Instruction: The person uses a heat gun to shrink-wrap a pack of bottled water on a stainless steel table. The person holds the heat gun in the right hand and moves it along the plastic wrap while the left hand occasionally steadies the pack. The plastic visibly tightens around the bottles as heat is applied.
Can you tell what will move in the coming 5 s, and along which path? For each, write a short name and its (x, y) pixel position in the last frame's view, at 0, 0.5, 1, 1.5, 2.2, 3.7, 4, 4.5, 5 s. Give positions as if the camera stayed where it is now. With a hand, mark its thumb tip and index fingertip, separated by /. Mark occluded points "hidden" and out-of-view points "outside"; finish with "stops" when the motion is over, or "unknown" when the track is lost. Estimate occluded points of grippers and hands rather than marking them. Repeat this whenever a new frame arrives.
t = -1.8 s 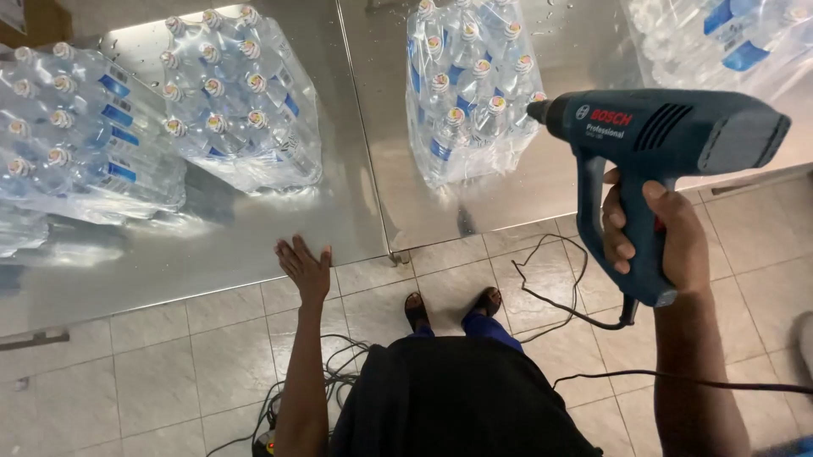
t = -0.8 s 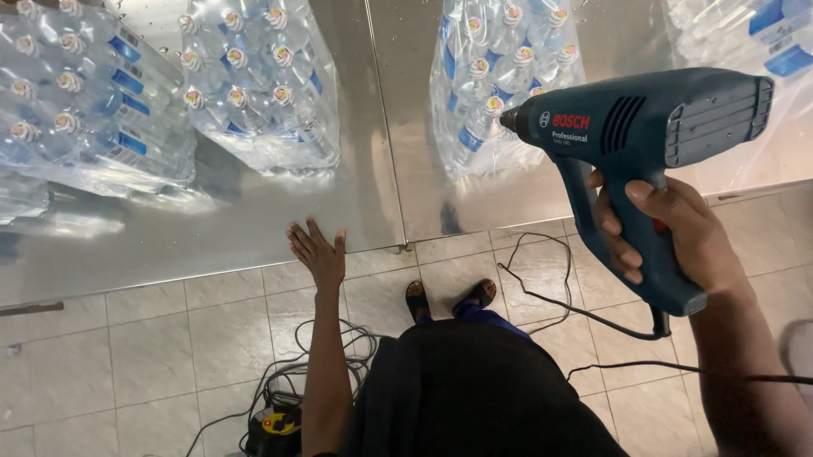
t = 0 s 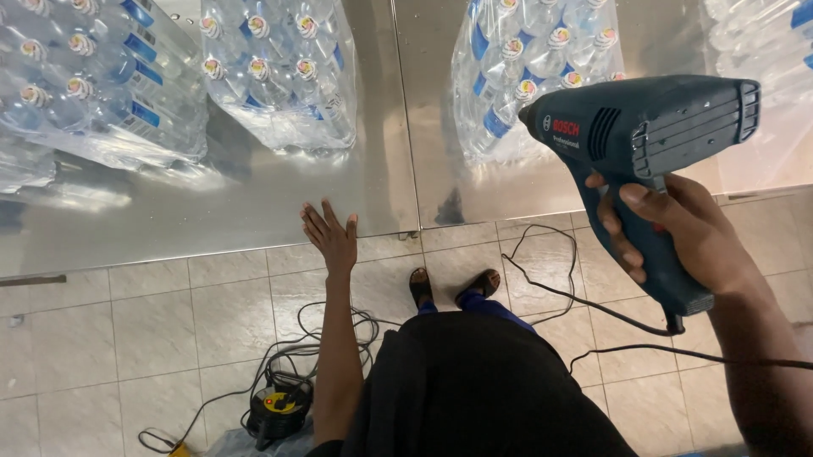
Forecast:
blue Bosch heat gun: (635, 156) (633, 153) (614, 185) (584, 206) (533, 238) (542, 244) (553, 245) (532, 245) (528, 244)
right hand: (625, 192)/(591, 187) (623, 186)/(588, 184) (609, 214)/(580, 209) (574, 234)/(557, 228) (545, 289)/(549, 294) (543, 295)/(543, 264) (554, 296)/(551, 266) (538, 295)/(545, 276) (539, 293)/(539, 266)

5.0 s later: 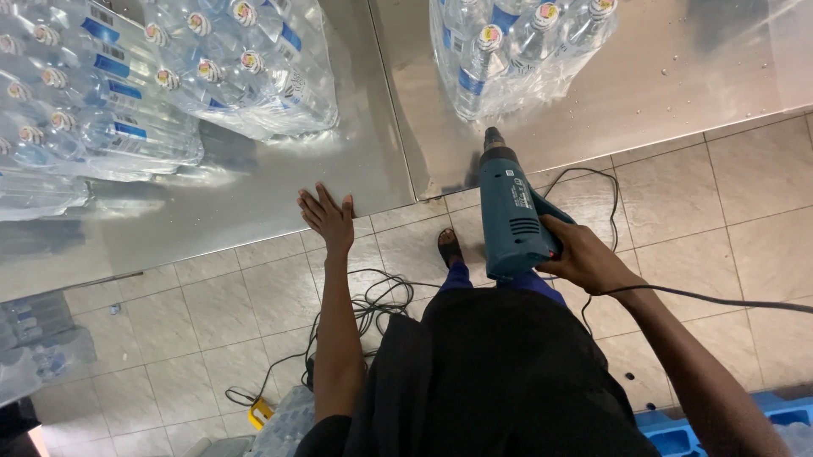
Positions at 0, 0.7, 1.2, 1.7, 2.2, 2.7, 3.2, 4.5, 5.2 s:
blue Bosch heat gun: (517, 213) (545, 205) (580, 197) (640, 197) (711, 175) (703, 157) (679, 151) (603, 200) (594, 211)
right hand: (531, 264)/(530, 236) (557, 251)/(559, 232) (588, 241)/(583, 210) (632, 236)/(628, 220) (683, 219)/(674, 200) (676, 186)/(664, 179) (659, 173)/(653, 160) (587, 226)/(588, 237) (581, 270)/(580, 281)

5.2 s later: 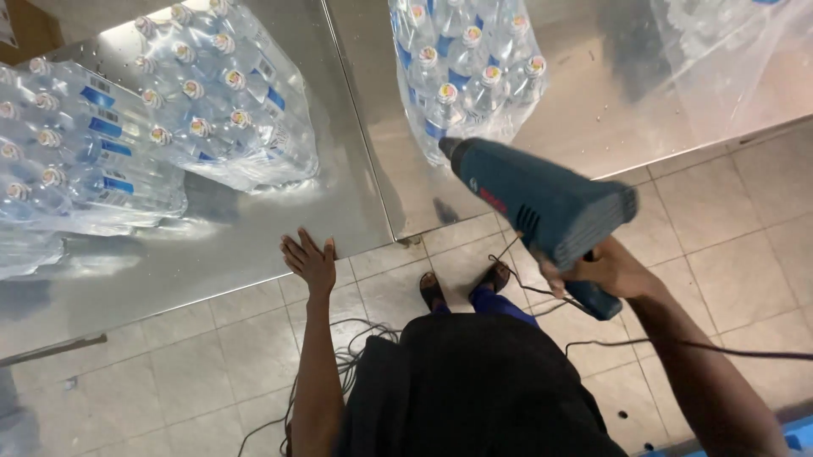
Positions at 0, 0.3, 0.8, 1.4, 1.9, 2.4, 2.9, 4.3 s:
blue Bosch heat gun: (546, 213) outside outside outside outside outside outside outside
left hand: (331, 236)/(298, 227) (334, 236)/(299, 224) (334, 237)/(300, 227) (328, 242)/(297, 231) (309, 238)/(295, 231) (294, 229)/(278, 228) (289, 229)/(282, 226) (290, 233)/(286, 227)
right hand: (541, 267)/(543, 279) (617, 29)/(578, 24) outside outside outside outside outside outside

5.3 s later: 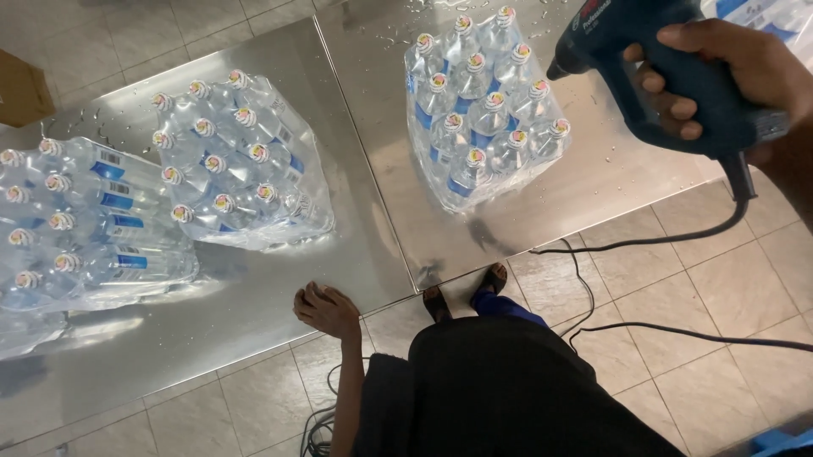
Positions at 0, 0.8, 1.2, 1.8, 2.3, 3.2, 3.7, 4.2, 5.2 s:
blue Bosch heat gun: (642, 44) (673, 23) (666, 16) (574, 32) (500, 51) (537, 110) (576, 109) (637, 92) (754, 46)
left hand: (318, 289)/(311, 283) (314, 289)/(307, 284) (315, 288)/(308, 283) (320, 289)/(314, 281) (320, 288)/(315, 282) (322, 287)/(316, 282) (323, 289)/(318, 282) (325, 288)/(319, 281) (361, 280)/(343, 275)
right hand: (663, 38)/(627, 57) (690, 12)/(646, 35) outside/(647, 26) (607, 17)/(566, 45) (510, 39)/(492, 58) (539, 131)/(524, 155) (578, 134)/(553, 151) (646, 100)/(615, 122) (771, 53)/(723, 81)

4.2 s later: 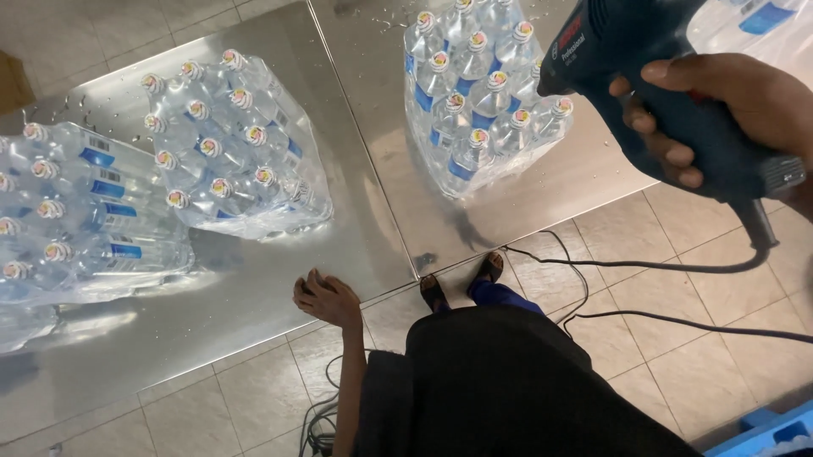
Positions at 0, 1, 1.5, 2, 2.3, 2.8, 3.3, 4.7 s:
blue Bosch heat gun: (638, 63) (756, 15) outside outside outside (762, 18) (753, 46) (689, 90)
left hand: (320, 278)/(313, 271) (356, 270)/(338, 265) (448, 250)/(395, 250) (454, 257)/(393, 252) (452, 258)/(393, 252) (450, 259)/(391, 253) (457, 256)/(395, 252) (456, 256)/(397, 250)
right hand: (647, 71)/(615, 96) (773, 21)/(724, 53) outside outside outside (775, 33)/(741, 54) (759, 61)/(733, 83) (689, 106)/(673, 111)

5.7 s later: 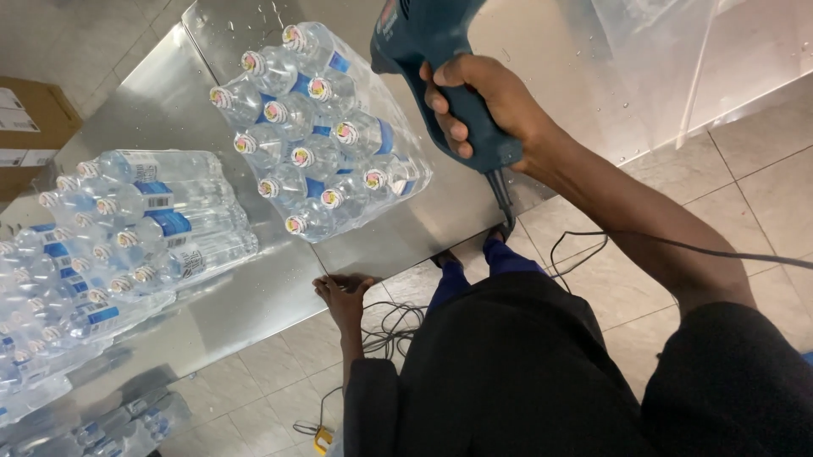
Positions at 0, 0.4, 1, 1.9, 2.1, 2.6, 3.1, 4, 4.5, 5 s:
blue Bosch heat gun: (434, 53) (411, 30) (426, 40) (430, 29) (435, 32) (492, 132) (344, 181) (163, 207) (138, 239) (151, 283)
left hand: (372, 279)/(321, 276) (373, 278)/(322, 275) (372, 279)/(321, 276) (371, 279)/(321, 275) (372, 278)/(322, 274) (368, 279)/(320, 277) (274, 317)/(260, 315) (247, 317)/(235, 314) (247, 318)/(235, 314) (241, 321)/(233, 316)
right hand: (443, 75)/(426, 80) (420, 42)/(407, 52) (432, 53)/(423, 66) (438, 42)/(428, 49) (441, 44)/(432, 49) (498, 151)/(485, 148) (352, 208)/(340, 171) (149, 218)/(177, 200) (146, 241)/(174, 267) (158, 293)/(185, 306)

